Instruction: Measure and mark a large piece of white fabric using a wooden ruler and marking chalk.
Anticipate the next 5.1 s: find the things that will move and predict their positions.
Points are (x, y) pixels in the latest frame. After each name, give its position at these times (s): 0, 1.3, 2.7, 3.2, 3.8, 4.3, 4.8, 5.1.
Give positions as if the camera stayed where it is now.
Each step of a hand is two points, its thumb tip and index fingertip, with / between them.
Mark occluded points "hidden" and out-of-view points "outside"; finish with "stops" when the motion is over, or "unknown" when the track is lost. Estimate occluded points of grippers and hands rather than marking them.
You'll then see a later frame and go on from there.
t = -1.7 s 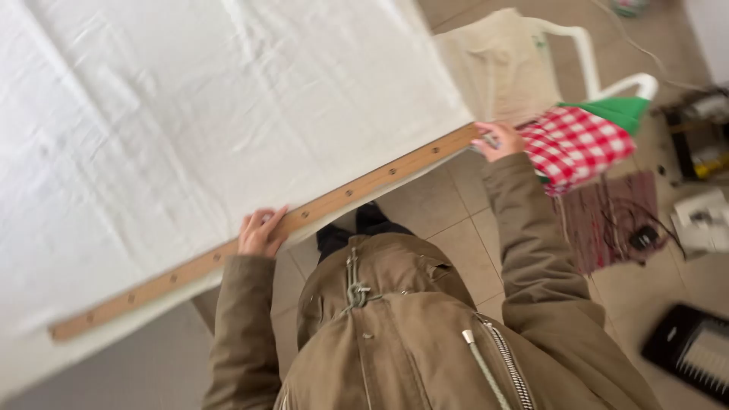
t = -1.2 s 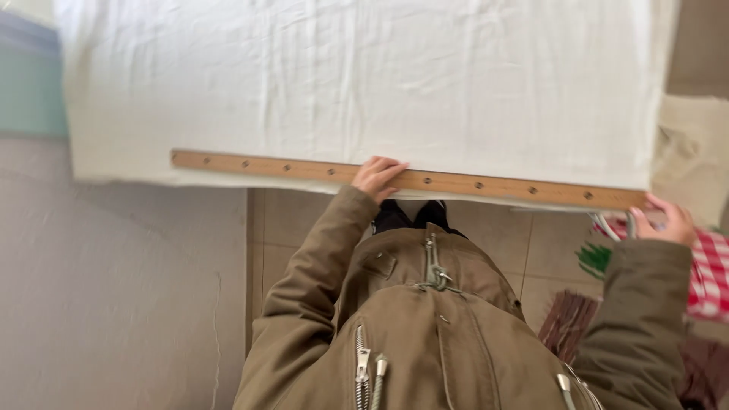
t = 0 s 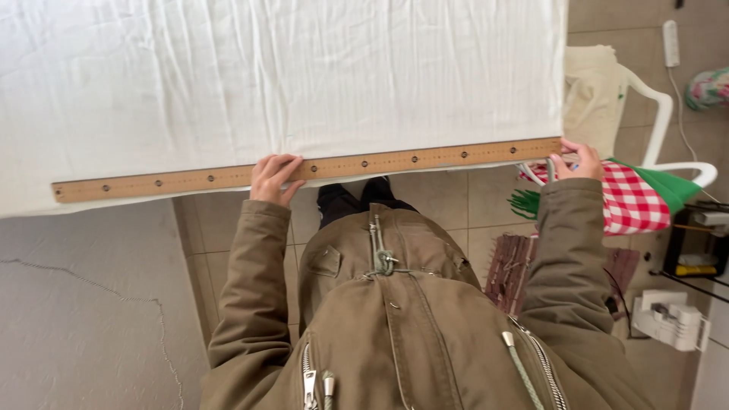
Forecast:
blue marking chalk: (551, 169) hidden hidden hidden (605, 162) (328, 182) (302, 181) (426, 164)
left hand: (301, 185)/(300, 159) (213, 196)/(195, 173) (55, 213)/(55, 192) (65, 216)/(62, 194) (131, 214)/(121, 187) (281, 187)/(280, 174) (276, 182)/(281, 173) (264, 186)/(274, 175)

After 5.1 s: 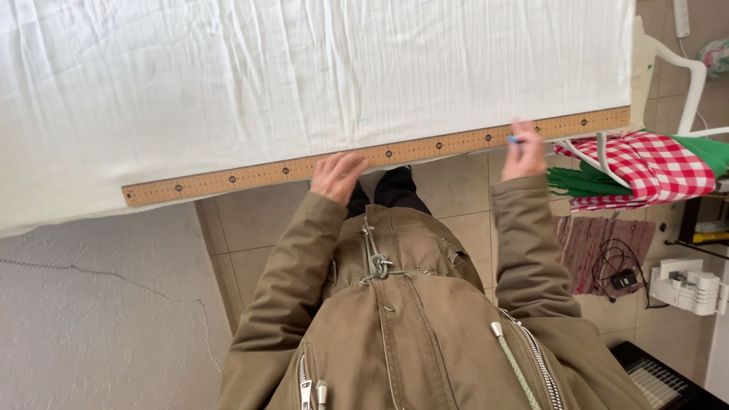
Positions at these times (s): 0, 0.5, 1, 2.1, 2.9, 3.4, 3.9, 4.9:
long wooden ruler: (385, 154) (384, 152) (379, 139) stops
blue marking chalk: (514, 140) (566, 131) (566, 118) (361, 153) (395, 151) hidden hidden (456, 142)
large white fabric: (313, 80) (327, 68) (315, 71) (311, 47) stops
left hand: (352, 172)/(365, 160) (219, 186)/(211, 171) (218, 171)/(208, 154) (350, 155)/(348, 142) (352, 157)/(350, 144) (338, 162)/(360, 136) (340, 160)/(362, 137) (424, 162)/(440, 131)
right hand: (513, 138)/(516, 135) (567, 133)/(571, 133) (565, 119)/(573, 115) (368, 158)/(364, 154) (401, 152)/(401, 152) (412, 153)/(411, 152) (430, 145)/(433, 148) (457, 144)/(457, 140)

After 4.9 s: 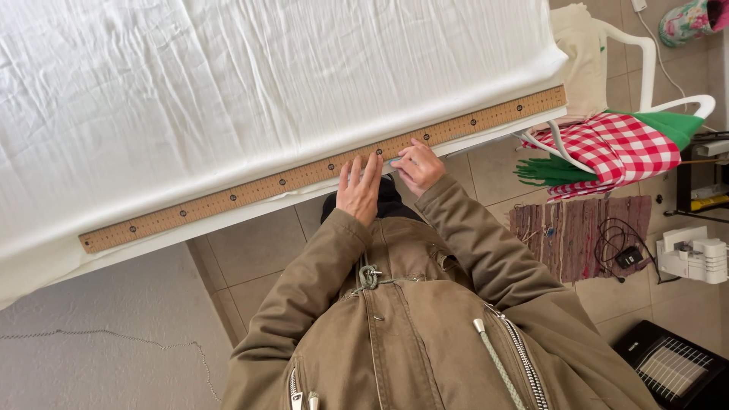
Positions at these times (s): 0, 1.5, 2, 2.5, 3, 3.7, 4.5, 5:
blue marking chalk: (394, 163) (452, 140) (484, 137) (512, 124) (507, 123) (512, 129) (521, 122) (532, 118)
left hand: (368, 186)/(376, 155) (408, 177)/(428, 142) (432, 165)/(444, 135) (453, 156)/(474, 127) (453, 157)/(473, 128) (476, 150)/(489, 124) (480, 147)/(502, 120) (477, 149)/(501, 121)
right hand: (396, 164)/(394, 161) (450, 147)/(453, 146) (485, 136)/(488, 135) (510, 127)/(513, 127) (507, 130)/(507, 127) (519, 125)/(518, 124) (517, 124)/(524, 121) (532, 119)/(537, 117)

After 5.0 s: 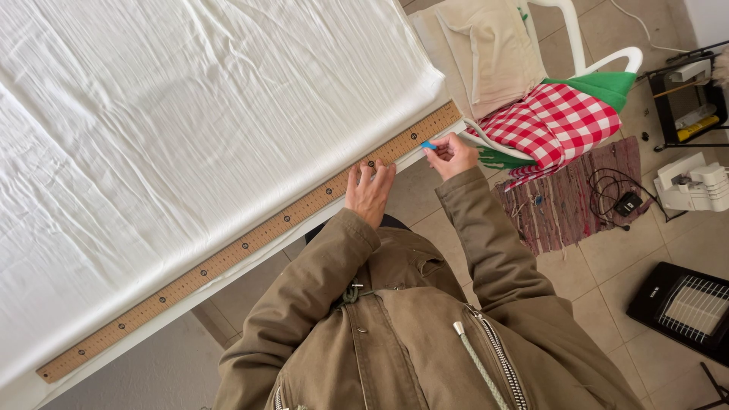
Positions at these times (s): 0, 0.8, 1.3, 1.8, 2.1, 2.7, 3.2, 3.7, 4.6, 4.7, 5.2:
blue marking chalk: (428, 146) (451, 131) (427, 148) (382, 182) (399, 163) (370, 170) (91, 384) outside (51, 398) (55, 396) outside
left hand: (379, 192)/(392, 162) (370, 190)/(389, 159) (358, 192)/(378, 159) (363, 191)/(380, 161) (375, 188)/(382, 169) (137, 350)/(128, 336) outside outside (30, 406)/(26, 403) (32, 405)/(28, 402) outside
right hand: (428, 147)/(433, 143) (449, 132)/(457, 129) (420, 147)/(433, 147) (379, 183)/(388, 177) (397, 164)/(407, 159) (369, 174)/(374, 171) (99, 381)/(80, 385) outside (58, 396)/(42, 400) (64, 395)/(52, 396) (49, 407)/outside

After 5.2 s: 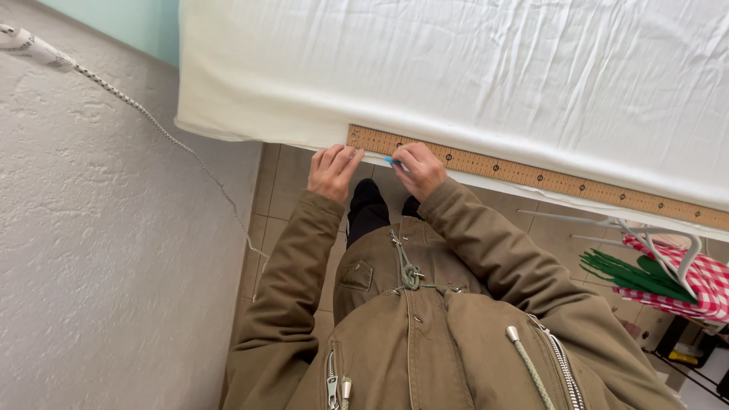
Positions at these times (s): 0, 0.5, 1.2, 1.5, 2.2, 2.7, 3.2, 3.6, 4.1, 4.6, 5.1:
blue marking chalk: (392, 161) (354, 149) (420, 168) (447, 175) (556, 207) (555, 203) (533, 190) (524, 186) (476, 178) (444, 169) (408, 162)
left hand: (349, 164)/(360, 149) (346, 167)/(353, 151) (358, 155)/(361, 153) (357, 156)/(361, 153) (467, 173)/(494, 159) (486, 159)/(527, 171) (483, 159)/(521, 176) (484, 154)/(523, 179) (480, 152)/(520, 178) stops
right hand: (395, 163)/(396, 159) (358, 153)/(359, 149) (388, 157)/(383, 152) (450, 178)/(455, 175) (550, 204)/(570, 190) (548, 205)/(562, 192) (532, 185)/(535, 189) (524, 180)/(526, 188) (472, 174)/(477, 180) (441, 165)/(445, 173) (406, 156)/(412, 164)

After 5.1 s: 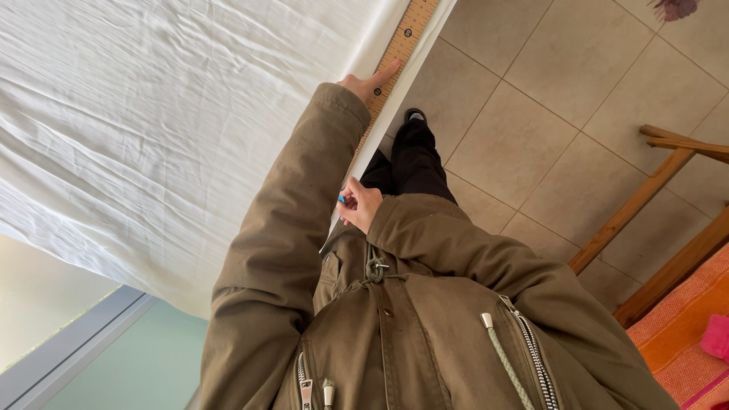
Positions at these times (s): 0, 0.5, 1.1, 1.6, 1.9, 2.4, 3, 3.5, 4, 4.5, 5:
long wooden ruler: (413, 23) (413, 23) (413, 23) outside outside outside stops
blue marking chalk: (343, 200) (345, 229) (501, 63) outside outside outside outside outside outside outside outside
large white fabric: (182, 108) (182, 108) (182, 108) outside outside (281, 11) (281, 22) (281, 20) outside outside outside
left hand: (359, 111)/(397, 68) (362, 112)/(400, 69) (382, 141)/(374, 89) (424, 107)/(385, 80) (426, 111)/(389, 83) (208, 203)/(177, 202) (175, 185)/(139, 187) (229, 118)/(189, 107) outside outside outside
right hand: (337, 202)/(346, 197) (347, 235)/(347, 227) (498, 68)/(494, 60) outside outside outside outside outside outside outside outside

